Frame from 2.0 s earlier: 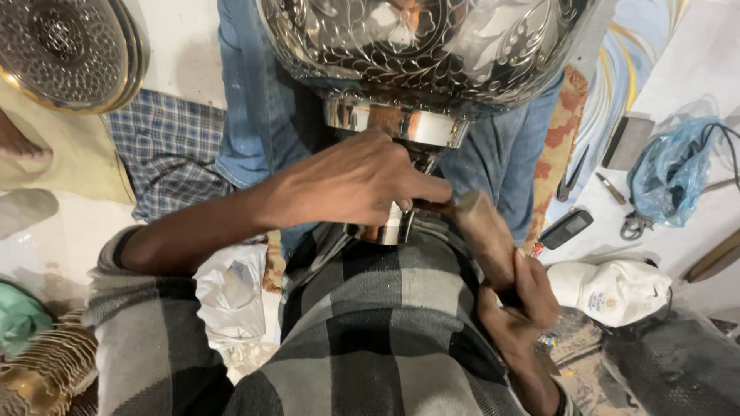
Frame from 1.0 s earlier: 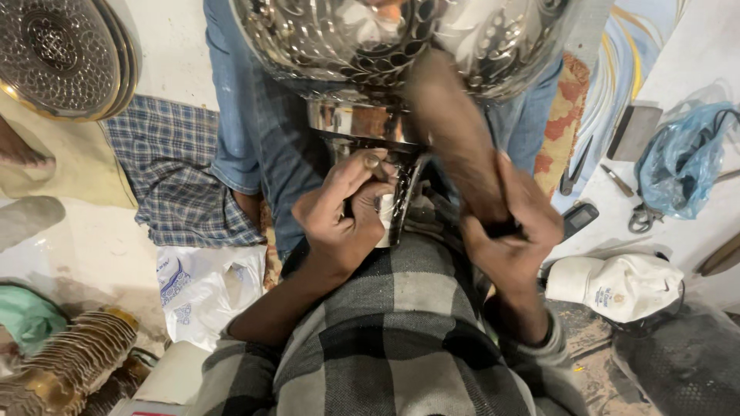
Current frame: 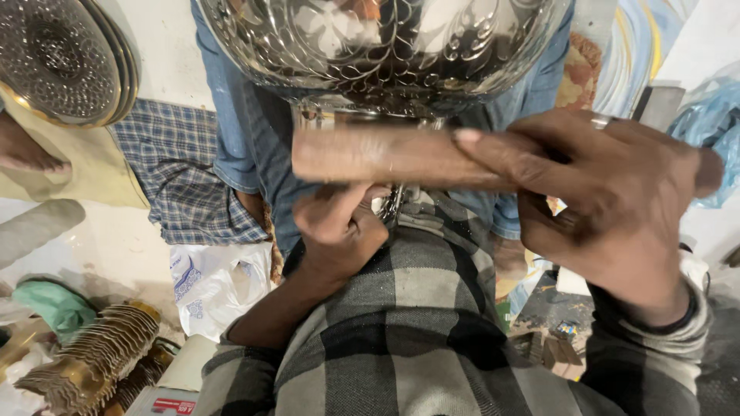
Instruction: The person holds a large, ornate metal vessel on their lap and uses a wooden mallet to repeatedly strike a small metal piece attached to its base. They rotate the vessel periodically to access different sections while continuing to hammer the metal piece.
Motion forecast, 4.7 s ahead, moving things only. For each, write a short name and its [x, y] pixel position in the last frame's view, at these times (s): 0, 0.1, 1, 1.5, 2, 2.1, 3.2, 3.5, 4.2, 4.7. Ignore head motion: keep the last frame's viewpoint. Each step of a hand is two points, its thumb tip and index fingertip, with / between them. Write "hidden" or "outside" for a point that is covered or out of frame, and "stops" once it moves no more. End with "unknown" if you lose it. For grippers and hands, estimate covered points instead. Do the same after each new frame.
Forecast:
large engraved metal vessel: [376, 64] [388, 23] [378, 64] [376, 67] [378, 67] [377, 65] [383, 37] [383, 47] [368, 13] [373, 61]
wooden mallet stick: [434, 158] [440, 115] [600, 147] [559, 233] [487, 223] [491, 233] [407, 129] [390, 159] [448, 109] [484, 194]
small metal chisel: [374, 180] [377, 181] [434, 177] [437, 189] [433, 195] [435, 202] [366, 180] [359, 186] [343, 200] [434, 175]
left hand: [361, 200]/[371, 171] [364, 187]/[369, 169] [376, 192]/[427, 160] [374, 189]/[440, 171] [372, 190]/[433, 177] [376, 188]/[437, 182] [353, 191]/[356, 167] [352, 191]/[349, 177] [340, 198]/[332, 182] [367, 172]/[433, 157]
right hand: [524, 182]/[494, 141] [519, 169]/[498, 115] [524, 220]/[547, 193] [498, 257]/[521, 237] [499, 262]/[524, 230] [489, 267]/[513, 234] [520, 187]/[450, 119] [507, 198]/[438, 131] [512, 178]/[507, 119] [466, 234]/[502, 195]

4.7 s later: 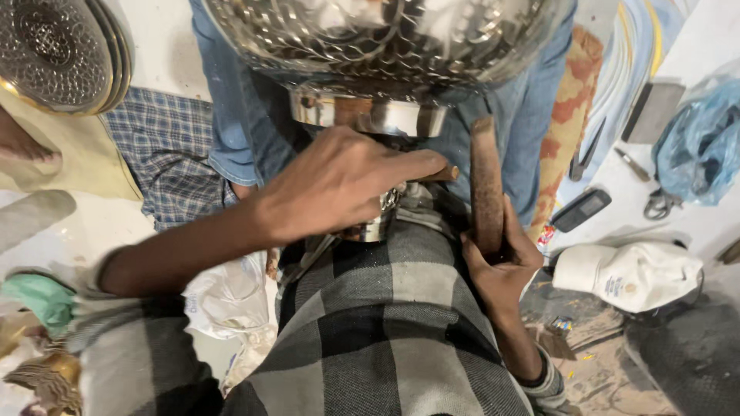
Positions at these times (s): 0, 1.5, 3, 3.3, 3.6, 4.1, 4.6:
large engraved metal vessel: [379, 58] [381, 55] [391, 47] [384, 43] [391, 28] [388, 28] [389, 46]
wooden mallet stick: [487, 194] [478, 219] [378, 162] [402, 140] [403, 107] [420, 113] [503, 137]
small metal chisel: [439, 174] [425, 188] hidden hidden [380, 173] [356, 145] [401, 177]
left hand: [371, 171]/[439, 156] [364, 173]/[425, 168] [362, 203]/[363, 176] [358, 199]/[366, 167] [359, 187]/[370, 162] [341, 182]/[355, 151] [359, 188]/[386, 167]
right hand: [469, 235]/[505, 196] [493, 252]/[515, 234] [485, 172]/[435, 131] [508, 172]/[478, 134] [501, 177]/[470, 124] [490, 187]/[477, 114] [499, 208]/[521, 142]

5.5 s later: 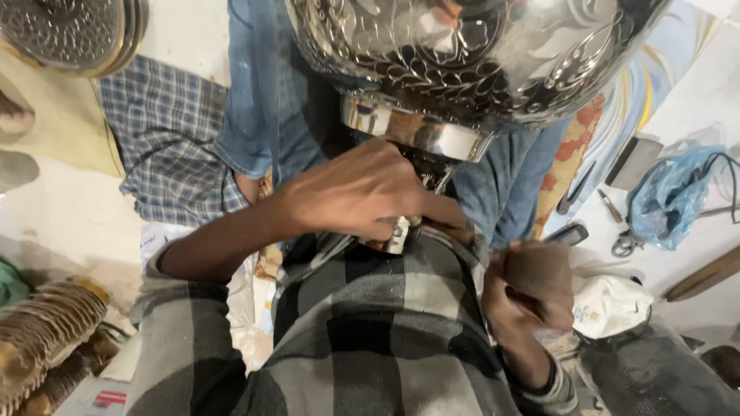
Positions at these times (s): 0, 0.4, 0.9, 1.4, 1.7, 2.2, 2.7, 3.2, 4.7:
wooden mallet stick: [539, 272] [497, 216] [545, 237] [565, 211] [533, 256] [527, 312] [504, 272] [521, 323] [520, 313]
small metal chisel: [449, 229] [434, 210] [442, 214] [458, 195] [461, 220] [454, 243] [450, 239] [444, 249] [444, 246]
left hand: [400, 199]/[468, 202] [390, 214]/[459, 197] [401, 211]/[448, 196] [428, 188]/[478, 190] [444, 193]/[480, 219] [434, 213]/[461, 242] [436, 213]/[460, 240] [431, 219]/[451, 237] [429, 211]/[438, 205]
right hand: [500, 255]/[521, 248] [512, 260]/[536, 237] [502, 261]/[520, 268] [475, 242]/[486, 229] [476, 248]/[484, 249] [496, 247]/[507, 254] [494, 224]/[511, 228] [498, 250]/[516, 258] [492, 241]/[507, 240]

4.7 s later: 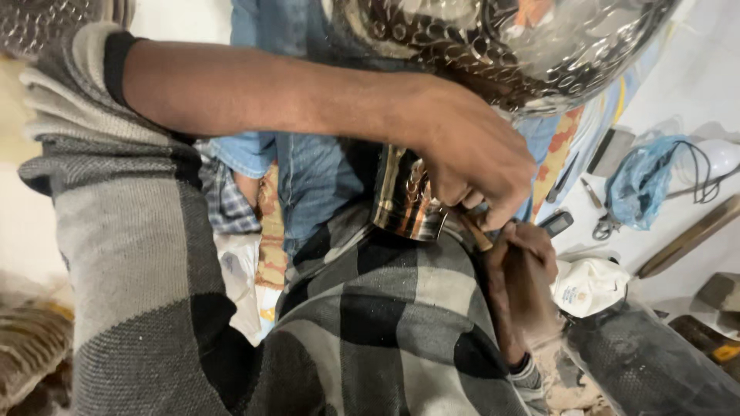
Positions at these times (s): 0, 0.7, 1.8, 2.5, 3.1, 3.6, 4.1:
large engraved metal vessel: [480, 55] [457, 74] [458, 71] [455, 67] [449, 62] [447, 63] [503, 60]
wooden mallet stick: [532, 295] [585, 222] [479, 192] [530, 152] [504, 161] [570, 150] [553, 185]
small metal chisel: [472, 229] [492, 178] [474, 199] [465, 163] [464, 166] [474, 174] [442, 149]
left hand: [453, 196]/[466, 188] [436, 169]/[497, 158] [449, 165]/[491, 182] [420, 172]/[477, 145] [415, 182]/[474, 150] [414, 176]/[478, 158] [436, 138]/[465, 115]
right hand: [501, 228]/[515, 226] [489, 211]/[507, 211] [474, 208]/[482, 212] [498, 205]/[515, 195] [528, 223]/[540, 208] [522, 201]/[536, 201] [490, 215]/[502, 208]

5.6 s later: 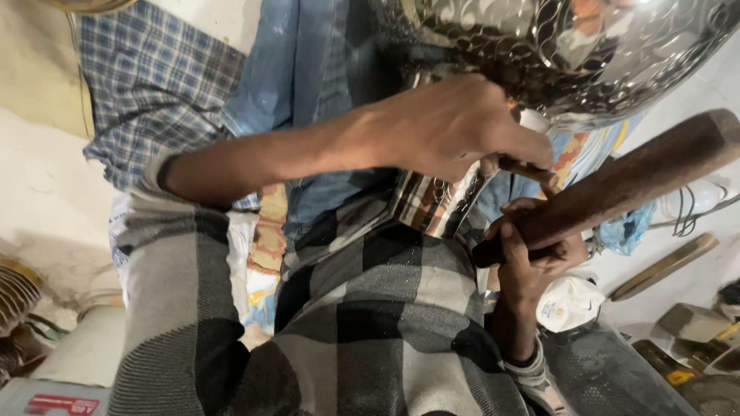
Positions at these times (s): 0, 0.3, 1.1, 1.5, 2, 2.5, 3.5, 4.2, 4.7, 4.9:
large engraved metal vessel: [543, 55] [544, 64] [546, 66] [560, 67] [571, 71] [549, 59] [539, 63] [519, 52] [533, 58] [540, 66]
wooden mallet stick: [613, 187] [590, 183] [592, 233] [601, 257] [565, 250] [546, 239] [641, 192] [580, 133] [577, 180] [595, 231]
small metal chisel: [526, 171] [535, 178] [529, 189] [524, 195] [514, 202] [511, 198] [510, 150] [510, 144] [511, 156] [515, 173]
left hand: [495, 136]/[545, 165] [513, 161]/[541, 169] [518, 164]/[539, 184] [506, 162]/[510, 173] [496, 163]/[514, 183] [509, 167]/[532, 193] [464, 132]/[520, 136] [463, 144]/[507, 127] [487, 136]/[535, 146] [472, 147]/[522, 158]
right hand: [509, 225]/[537, 193] [504, 225]/[531, 211] [507, 237]/[549, 232] [513, 232]/[529, 235] [514, 245]/[512, 258] [518, 247]/[531, 248] [602, 248]/[639, 204] [584, 207]/[622, 144] [572, 233]/[581, 243] [563, 238]/[582, 237]

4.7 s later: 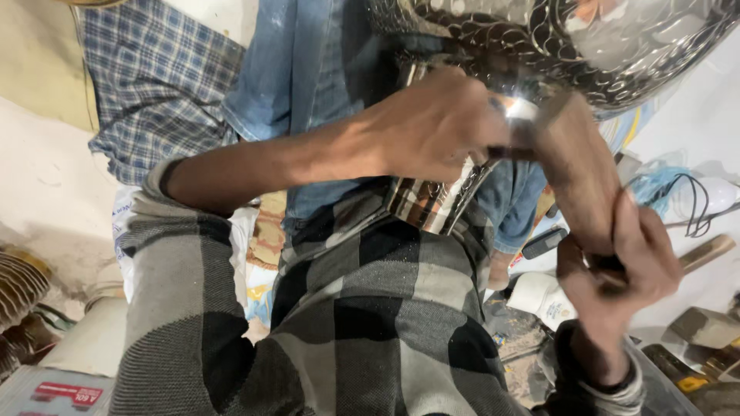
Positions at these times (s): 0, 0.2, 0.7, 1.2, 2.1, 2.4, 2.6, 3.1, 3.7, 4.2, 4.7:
large engraved metal vessel: [532, 49] [538, 56] [526, 89] [525, 104] [518, 97] [559, 65] [517, 93] [517, 93] [517, 93] [520, 97] [523, 93]
wooden mallet stick: [582, 179] [601, 234] [602, 323] [569, 319] [664, 165] [598, 130] [540, 172] [509, 187] [466, 150] [529, 223] [590, 176]
small metal chisel: [511, 154] [515, 171] [499, 217] [494, 232] [480, 164] [462, 156] [411, 145] [373, 96] [343, 98] [463, 157] [494, 168]
left hand: [485, 133]/[536, 143] [469, 144]/[522, 155] [486, 196]/[488, 210] [485, 207]/[497, 227] [455, 167]/[484, 151] [440, 167]/[461, 146] [429, 146]/[436, 129] [388, 110]/[377, 79] [362, 113]/[349, 84] [461, 159]/[475, 138] [452, 168]/[491, 155]
right hand: [576, 236]/[585, 247] [567, 241]/[586, 239] [537, 269]/[546, 269] [546, 285]/[557, 288] [635, 282]/[641, 240] [623, 252]/[623, 196] [607, 249]/[601, 200] [582, 245]/[556, 202] [545, 186]/[495, 138] [539, 259]/[552, 237] [549, 236]/[586, 198]

